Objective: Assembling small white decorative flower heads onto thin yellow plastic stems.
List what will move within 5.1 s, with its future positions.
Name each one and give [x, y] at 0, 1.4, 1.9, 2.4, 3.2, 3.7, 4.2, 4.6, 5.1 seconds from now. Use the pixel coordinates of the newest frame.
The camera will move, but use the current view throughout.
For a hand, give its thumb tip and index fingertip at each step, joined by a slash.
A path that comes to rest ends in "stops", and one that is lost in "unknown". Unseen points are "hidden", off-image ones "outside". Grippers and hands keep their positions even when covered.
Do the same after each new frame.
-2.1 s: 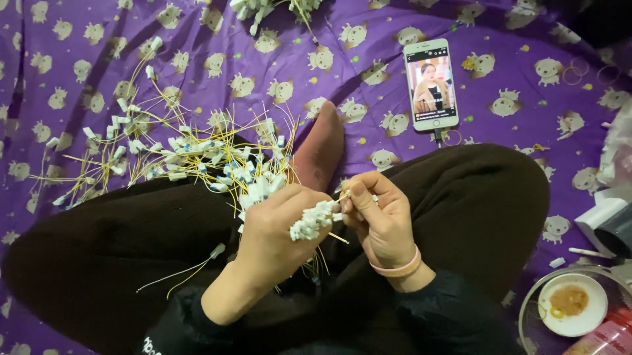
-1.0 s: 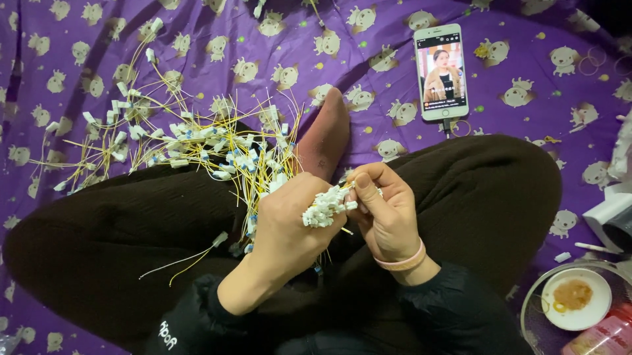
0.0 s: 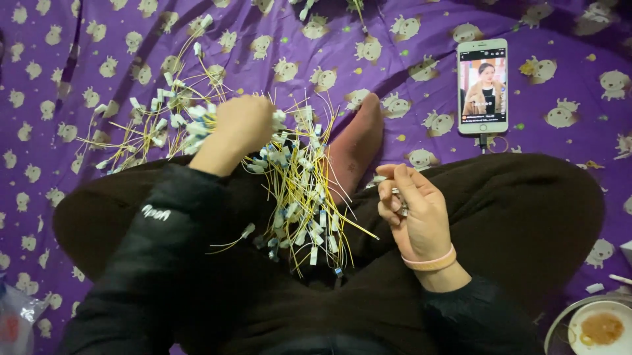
bundle of yellow stems with white heads: [237, 120] [311, 154] [311, 152] [290, 138] [331, 174] [320, 162] [328, 167] [331, 169] [335, 171]
handful of small white caps: [400, 201] hidden [385, 189] hidden hidden [386, 192] [389, 200] [392, 194] [397, 187]
yellow stem with white and blue end: [275, 120] [359, 155] [344, 149] [324, 197] [363, 177] [351, 166] [358, 182] [362, 183] [365, 183]
left hand: [266, 128]/[266, 122] [325, 152]/[320, 159] [335, 164]/[339, 159] [318, 144]/[321, 146] [355, 188]/[352, 194] [342, 179]/[337, 182] [350, 192]/[344, 193] [351, 194]/[347, 193] [358, 198]/[351, 197]
right hand: [401, 164]/[381, 167] [389, 160]/[385, 151] [356, 185]/[350, 171] [343, 223]/[331, 212] [375, 166]/[367, 176] [379, 170]/[364, 151] [373, 177]/[358, 164] [373, 178]/[359, 170] [378, 177]/[365, 172]

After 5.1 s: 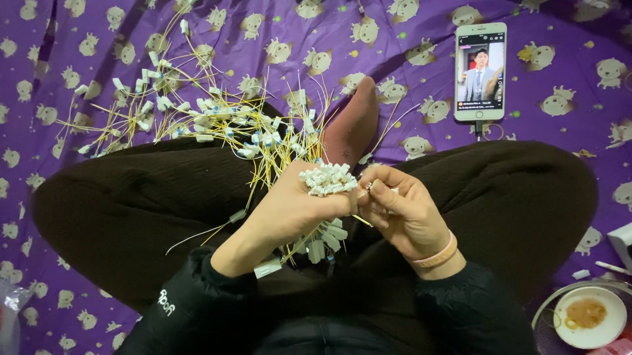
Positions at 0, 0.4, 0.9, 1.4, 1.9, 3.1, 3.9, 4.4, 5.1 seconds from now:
bundle of yellow stems with white heads: [328, 181] [331, 183] [327, 176] [333, 170] [329, 132] [351, 164] [339, 156] [337, 157] [331, 153]
handful of small white caps: [393, 194] [396, 208] [396, 195] [403, 194] hidden [424, 175] [401, 189] [389, 174] [400, 164]
yellow and white stem with white end: [386, 129] [386, 129] [386, 129] [386, 129] [394, 121] [379, 161] [371, 158] [367, 168] [365, 166]
left hand: [353, 210]/[346, 209] [351, 208]/[349, 208] [349, 207]/[345, 205] [356, 194]/[354, 202] [382, 147]/[384, 151] [372, 180]/[366, 183] [366, 182]/[362, 187] [362, 179]/[355, 188] [357, 174]/[354, 180]
right hand: [373, 184]/[360, 178] [378, 182]/[366, 179] [366, 187]/[362, 182] [375, 178]/[369, 169] [475, 145]/[440, 139] [391, 149]/[377, 151] [399, 141]/[374, 140] [385, 164]/[377, 142] [382, 153]/[374, 161]

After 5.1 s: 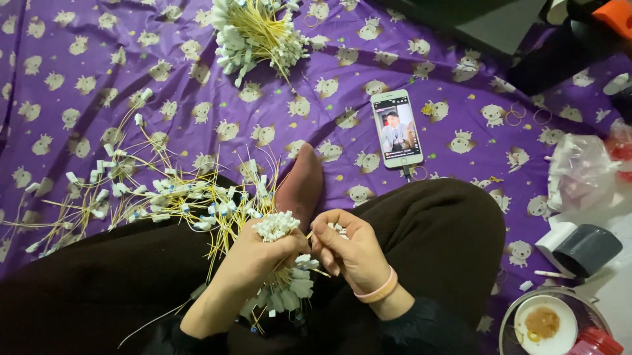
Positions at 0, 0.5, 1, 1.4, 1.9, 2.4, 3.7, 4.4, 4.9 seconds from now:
bundle of yellow stems with white heads: [275, 230] [278, 228] [279, 228] [280, 228] [279, 225] [282, 225] [243, 254] [256, 255] [265, 227]
yellow and white stem with white end: [309, 236] [310, 235] [310, 239] [308, 241] [307, 240] [307, 240] [292, 244] hidden hidden
yellow stem with white end: hidden hidden hidden hidden hidden hidden hidden [281, 227] [304, 208]
left hand: [301, 245]/[298, 251] [304, 247]/[297, 257] [302, 251]/[290, 264] [303, 250]/[296, 260] [303, 247]/[300, 248] [304, 247]/[302, 246] [259, 260]/[270, 240] [284, 268]/[278, 256] [300, 241]/[298, 244]
right hand: [320, 223]/[317, 230] [325, 219]/[316, 222] [325, 230]/[316, 224] [322, 236]/[314, 230] [318, 237]/[312, 230] [316, 237]/[311, 229] [302, 236]/[294, 256] [321, 221]/[310, 221] [292, 262]/[289, 259]

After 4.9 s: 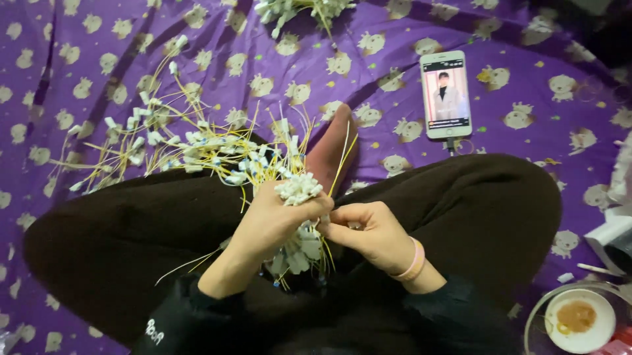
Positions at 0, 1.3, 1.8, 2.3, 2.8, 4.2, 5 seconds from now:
bundle of yellow stems with white heads: [297, 191] [309, 196] [303, 193] [302, 192] [305, 194] [265, 178] [263, 199]
handful of small white caps: hidden [377, 209] [364, 210] hidden hidden [382, 215] [382, 215]
yellow stem with white end: [338, 176] [342, 205] [335, 200] [335, 206] [337, 211] hidden hidden
left hand: [333, 209]/[331, 212] [339, 209]/[336, 217] [331, 213]/[328, 222] [329, 215]/[324, 222] [330, 216]/[324, 222] [289, 187]/[284, 178] [297, 210]/[293, 210]
right hand: [321, 230]/[318, 227] [348, 194]/[344, 199] [360, 193]/[347, 176] [347, 202]/[337, 192] [344, 206]/[338, 197] [382, 176]/[363, 180] [376, 177]/[357, 181]

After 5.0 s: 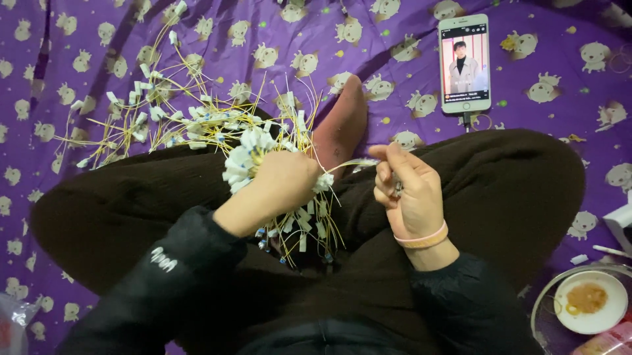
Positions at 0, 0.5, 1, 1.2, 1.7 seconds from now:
bundle of yellow stems with white heads: [272, 168] [318, 153] [284, 115] [319, 147] [322, 158]
handful of small white caps: [398, 184] hidden hidden hidden [396, 170]
yellow stem with white and blue end: [348, 165] [359, 134] [315, 178] [354, 153] [357, 159]
left hand: [307, 180]/[303, 180] [360, 155]/[338, 177] [316, 107]/[316, 125] [347, 160]/[342, 168] [347, 171]/[341, 172]
right hand: [393, 144]/[372, 148] [358, 172]/[353, 172] [319, 223]/[320, 222] [373, 158]/[361, 155] [372, 160]/[365, 162]

